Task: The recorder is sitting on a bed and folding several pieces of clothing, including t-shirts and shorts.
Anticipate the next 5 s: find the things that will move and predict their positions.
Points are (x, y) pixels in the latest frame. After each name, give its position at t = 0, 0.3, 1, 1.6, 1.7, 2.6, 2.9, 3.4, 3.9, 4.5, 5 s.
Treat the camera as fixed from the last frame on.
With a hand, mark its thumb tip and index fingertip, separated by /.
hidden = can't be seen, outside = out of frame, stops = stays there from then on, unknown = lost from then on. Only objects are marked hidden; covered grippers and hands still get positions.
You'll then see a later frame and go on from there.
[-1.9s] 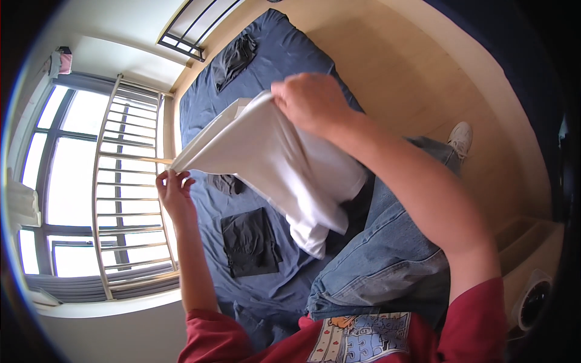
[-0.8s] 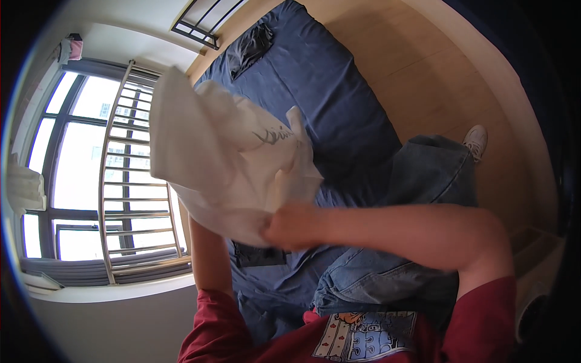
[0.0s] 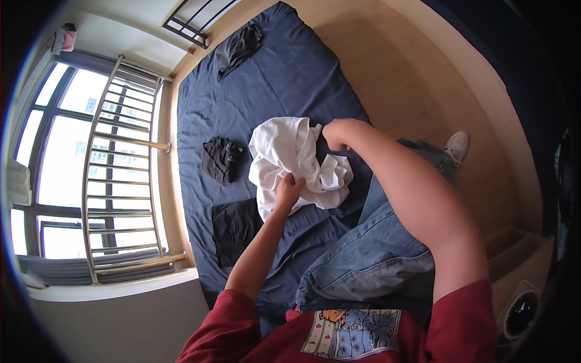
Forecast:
white t-shirt: (292, 163) (296, 170) (299, 147) (315, 130) (282, 144) (225, 123) (191, 124) (187, 122) (282, 179) (289, 185) (259, 176)
left hand: (309, 178)/(296, 182) (262, 154)/(269, 157) (270, 163)/(258, 143) (203, 116)/(214, 117) (222, 120)/(228, 115) (97, 146)/(103, 134) (95, 167)/(97, 158) (85, 178)/(89, 164) (217, 194)/(224, 184) (224, 218)/(243, 202) (176, 199)/(188, 201)
right hand: (340, 148)/(342, 146) (294, 173)/(298, 162) (269, 91)/(255, 96) (259, 49)/(243, 51) (201, 97)/(186, 89) (317, 9)/outside outside unknown

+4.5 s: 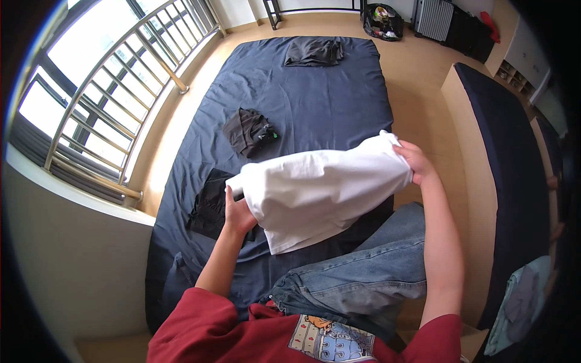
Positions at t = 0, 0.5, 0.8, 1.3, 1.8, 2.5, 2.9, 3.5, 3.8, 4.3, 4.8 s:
white t-shirt: (318, 191) (311, 169) (316, 114) (320, 132) (330, 138) (323, 146) (314, 169) (318, 168) (318, 166) (319, 168) (319, 171)
left hand: (233, 186)/(260, 182) (204, 140)/(213, 150) (173, 84)/(183, 91) (189, 90)/(198, 96) (202, 94)/(209, 96) (171, 105)/(172, 110) (248, 161)/(241, 153) (266, 206)/(268, 199) (250, 201)/(252, 199) (247, 202)/(249, 199) (257, 217)/(257, 210)
right hand: (394, 144)/(387, 139) (420, 115)/(413, 109) (443, 81)/(435, 73) (447, 96)/(441, 95) (437, 104)/(433, 108) (464, 86)/(457, 77) (381, 157)/(396, 134) (392, 179)/(393, 177) (395, 173)/(396, 169) (395, 185)/(395, 184) (401, 200)/(398, 195)

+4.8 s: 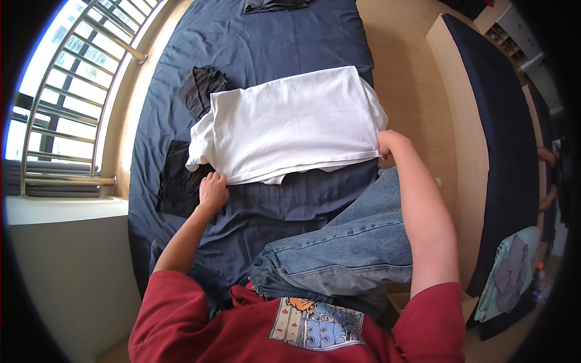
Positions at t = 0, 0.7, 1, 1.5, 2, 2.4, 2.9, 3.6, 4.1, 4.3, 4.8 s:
white t-shirt: (289, 127) (285, 113) (288, 85) (290, 130) (289, 137) (284, 139) (289, 136) (304, 133) (296, 137) (290, 136) (291, 135)
left hand: (226, 187)/(224, 179) (246, 149)/(245, 147) (208, 100)/(206, 96) (211, 65)/(206, 65) (217, 172)/(197, 160) (185, 161)/(183, 165) (232, 189)/(229, 192) (231, 193)/(230, 196) (236, 198)/(236, 200) (231, 194)/(232, 192) (221, 187)/(223, 189)
right hand: (384, 156)/(381, 150) (343, 132)/(341, 131) (378, 52)/(381, 58) (357, 36)/(367, 31) (384, 133)/(391, 138) (369, 132)/(374, 134) (361, 153)/(368, 152) (409, 136)/(408, 131) (370, 185)/(377, 188) (361, 170)/(368, 170) (380, 140)/(381, 141)

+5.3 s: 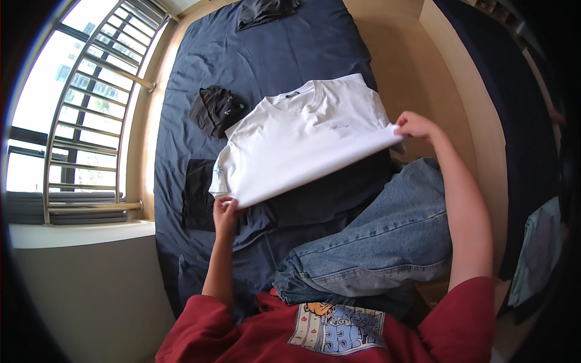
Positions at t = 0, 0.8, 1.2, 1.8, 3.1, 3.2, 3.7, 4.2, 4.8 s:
white t-shirt: (304, 138) (303, 146) (302, 145) (303, 145) (319, 145) (317, 145) (317, 143) (316, 82) (324, 27)
left hand: (235, 200)/(230, 198) (249, 210)/(248, 213) (243, 208)/(244, 209) (271, 179)/(269, 176) (296, 101)/(289, 99) (295, 101)/(290, 98) (287, 98)/(286, 96) (245, 9)/(248, 8) outside
right hand: (396, 133)/(397, 127) (405, 157)/(398, 150) (407, 149)/(401, 143) (373, 177)/(374, 172) (339, 207)/(324, 199) (331, 208)/(310, 203) (326, 206)/(321, 194) (370, 89)/(367, 88) outside

